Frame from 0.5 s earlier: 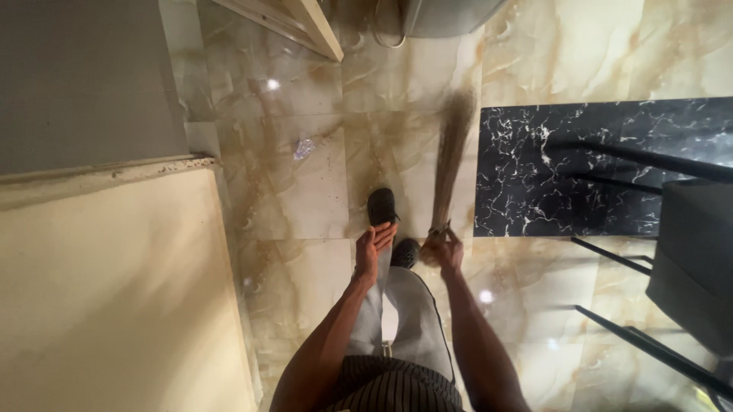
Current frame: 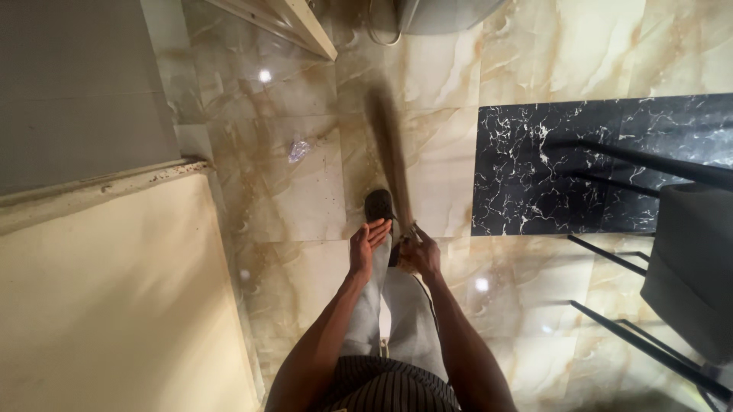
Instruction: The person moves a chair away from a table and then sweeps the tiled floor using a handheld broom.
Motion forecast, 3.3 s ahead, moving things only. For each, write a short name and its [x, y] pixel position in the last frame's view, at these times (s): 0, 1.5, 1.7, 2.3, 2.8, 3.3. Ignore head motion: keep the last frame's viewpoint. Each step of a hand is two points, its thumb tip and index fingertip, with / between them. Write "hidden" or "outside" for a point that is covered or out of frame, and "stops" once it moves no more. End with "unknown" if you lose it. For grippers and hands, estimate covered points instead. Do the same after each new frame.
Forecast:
handheld straw broom: [393, 172] [427, 130] [447, 134] [403, 136] [370, 151] [365, 176]
left hand: [363, 222]/[382, 220] [399, 190]/[414, 190] [389, 197]/[405, 197] [369, 208]/[387, 204] [347, 215]/[368, 209] [337, 219]/[357, 211]
right hand: [403, 249]/[415, 227] [440, 198]/[446, 181] [445, 218]/[458, 193] [423, 207]/[430, 187] [398, 213]/[400, 201] [382, 225]/[380, 216]

